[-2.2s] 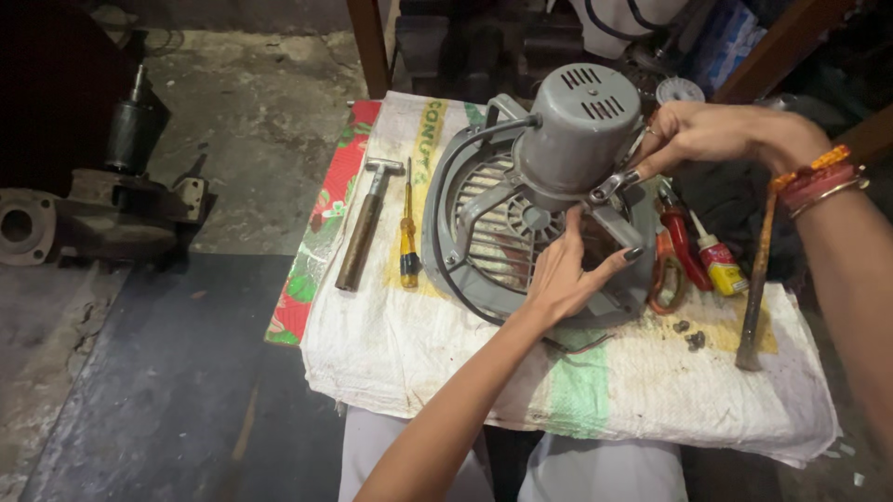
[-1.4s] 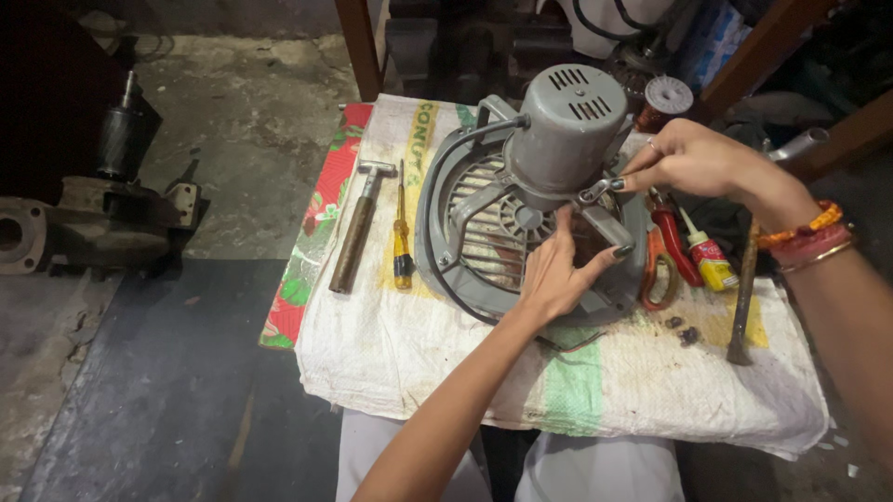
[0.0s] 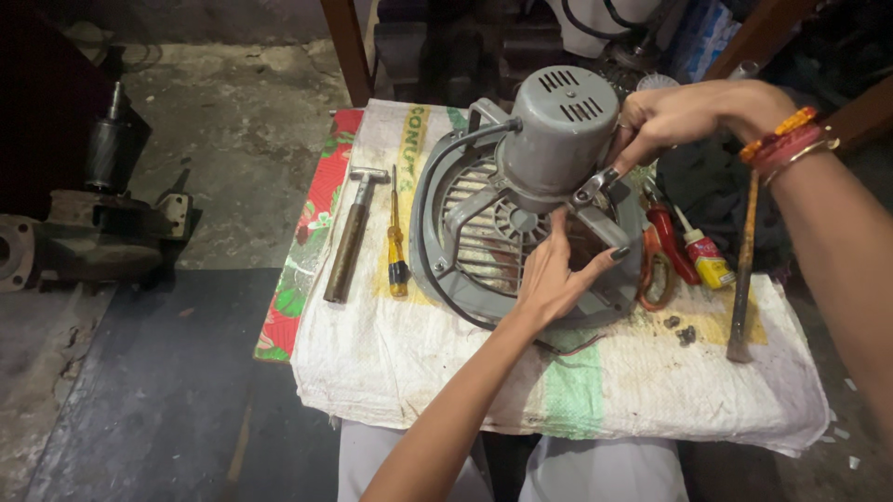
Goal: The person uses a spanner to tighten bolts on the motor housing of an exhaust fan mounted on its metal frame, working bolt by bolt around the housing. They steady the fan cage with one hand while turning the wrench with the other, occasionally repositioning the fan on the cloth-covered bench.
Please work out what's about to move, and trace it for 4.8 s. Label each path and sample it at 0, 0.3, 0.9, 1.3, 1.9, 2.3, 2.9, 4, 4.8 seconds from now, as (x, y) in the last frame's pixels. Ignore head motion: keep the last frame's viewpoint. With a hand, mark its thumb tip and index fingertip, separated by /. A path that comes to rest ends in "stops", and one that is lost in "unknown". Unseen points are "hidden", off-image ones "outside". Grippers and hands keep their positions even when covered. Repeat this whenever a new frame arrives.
silver ring spanner: (666, 131) (653, 134) (630, 146) (635, 143) (689, 172) (696, 192) (685, 175) (636, 154) (673, 156)
right hand: (621, 173)/(623, 178) (625, 173)/(638, 171) (618, 179)/(650, 187) (618, 180)/(645, 183) (616, 192)/(608, 189) (615, 195)/(609, 197) (611, 192)/(604, 189) (609, 182)/(621, 185) (610, 186)/(600, 173)

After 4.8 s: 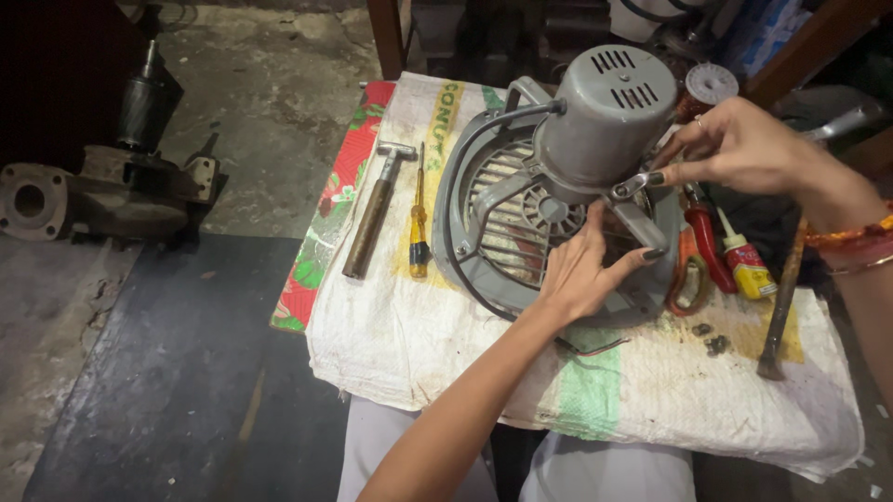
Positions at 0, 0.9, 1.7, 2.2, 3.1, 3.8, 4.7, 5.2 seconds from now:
grey metal exhaust fan: (564, 198) (564, 198) (564, 198) (564, 198) (564, 198) (570, 213) (558, 186) (534, 192)
silver ring spanner: (744, 153) (813, 115) (777, 139) (841, 137) outside outside stops
left hand: (648, 255)/(595, 195) (675, 250)/(617, 196) (680, 250)/(625, 198) (684, 248)/(628, 197) (541, 174)/(531, 134) (610, 50)/(617, 133) outside/(542, 19) (445, 88)/(493, 91)
right hand: (666, 180)/(654, 166) (697, 168)/(683, 157) (678, 173)/(678, 181) (691, 181)/(681, 165) (844, 197)/(830, 165) (787, 234)/(721, 251) (791, 126)/(779, 165) (710, 40)/(697, 63)

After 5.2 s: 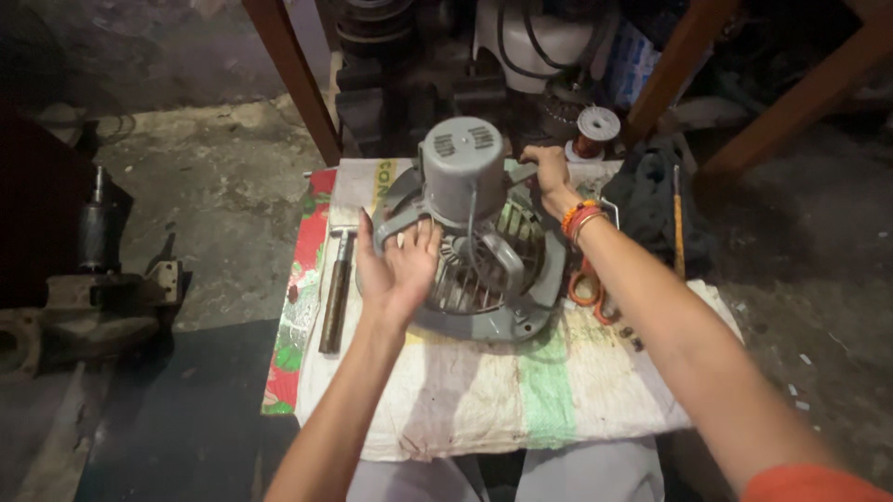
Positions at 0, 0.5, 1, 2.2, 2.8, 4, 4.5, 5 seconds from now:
small metal bolt: (625, 332) (625, 332) (625, 332) (625, 332) (625, 332) hidden (607, 311) (560, 208)
left hand: (361, 217)/(393, 205) (369, 231)/(405, 214) (388, 205)/(399, 217) (432, 221)/(424, 198) (479, 225)/(493, 228) (429, 238)/(433, 210) (533, 260)/(551, 227) (560, 201)/(563, 212)
right hand: (517, 146)/(516, 158) (518, 144)/(511, 155) (518, 229)/(495, 250) (514, 211)/(516, 218) (516, 217)/(514, 224) (615, 317)/(608, 303) (617, 309)/(602, 305) (560, 205)/(568, 193)

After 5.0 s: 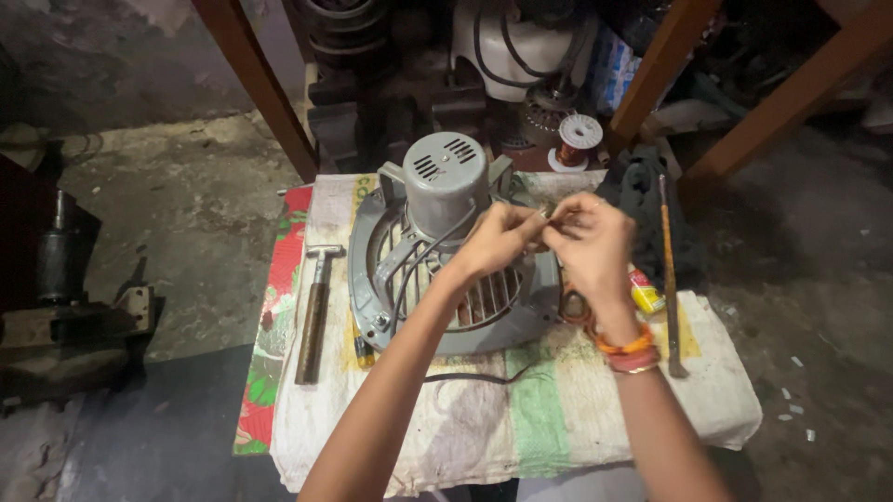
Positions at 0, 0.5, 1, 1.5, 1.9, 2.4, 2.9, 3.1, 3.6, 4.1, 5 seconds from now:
small metal bolt: (546, 222) (542, 233) (549, 243) (554, 236) stops
small metal nut: (550, 222) (546, 232) (555, 242) (562, 232) stops
left hand: (544, 219)/(549, 230) (537, 233)/(534, 191) (545, 230)/(545, 242) (550, 231)/(552, 236) (550, 229)/(552, 230) (551, 227)/(551, 227) stops
right hand: (544, 225)/(552, 212) (540, 243)/(551, 226) (558, 244)/(567, 231) (566, 238)/(568, 223) (571, 237)/(560, 234) (564, 239)/(564, 227) (567, 236)/(565, 222) (565, 237)/(560, 227) (561, 242)/(562, 225) (568, 232)/(563, 225) (564, 238)/(563, 225)

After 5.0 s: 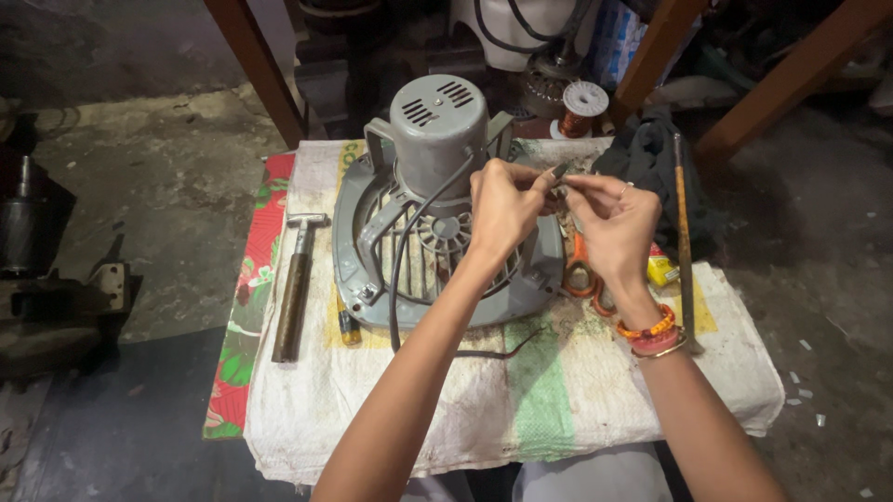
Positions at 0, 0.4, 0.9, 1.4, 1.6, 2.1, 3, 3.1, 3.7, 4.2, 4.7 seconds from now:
small metal bolt: (555, 183) (557, 184) (555, 180) (549, 174) (545, 181) (485, 206) (484, 199) (484, 198) (488, 195) (483, 198) (482, 199)
small metal nut: (564, 184) (565, 185) (562, 183) (571, 312) hidden hidden hidden hidden hidden hidden hidden
left hand: (549, 172)/(546, 176) (550, 171)/(546, 176) (549, 168)/(543, 177) (548, 168)/(545, 171) (539, 179)/(538, 177) (470, 216)/(480, 222) (467, 201)/(483, 216) (472, 195)/(486, 209) (470, 198)/(484, 217) (466, 197)/(474, 219) (463, 198)/(471, 220)
right hand: (569, 191)/(568, 175) (571, 191)/(569, 174) (569, 192)/(570, 173) (577, 316)/(575, 307) (575, 294)/(575, 284) (524, 208)/(497, 183) (520, 212)/(495, 188) (520, 210)/(497, 190) (497, 190)/(495, 194) (493, 189)/(492, 194) (494, 193)/(488, 204)

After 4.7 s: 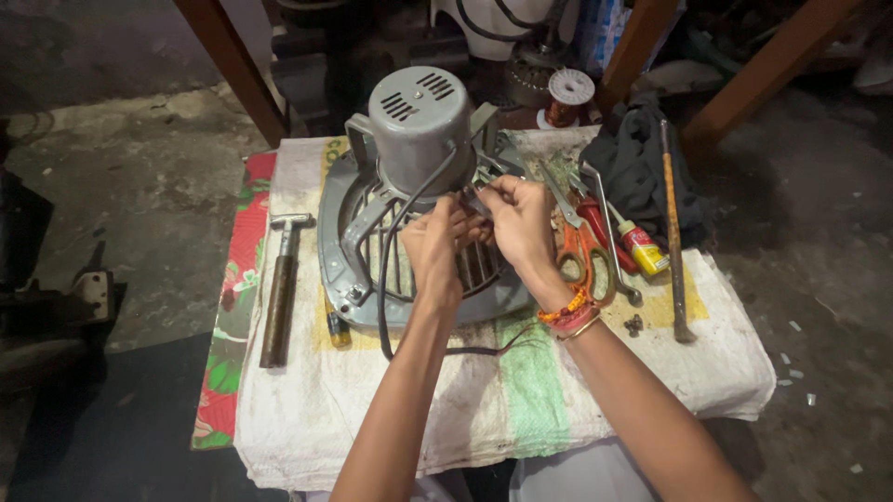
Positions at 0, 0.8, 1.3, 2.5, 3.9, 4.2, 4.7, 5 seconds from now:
small metal nut: hidden (566, 304) (484, 177) (469, 186) stops
right hand: (483, 187)/(477, 199) (574, 312)/(563, 298) (501, 192)/(488, 177) (468, 193)/(470, 184) (473, 205)/(474, 179) stops

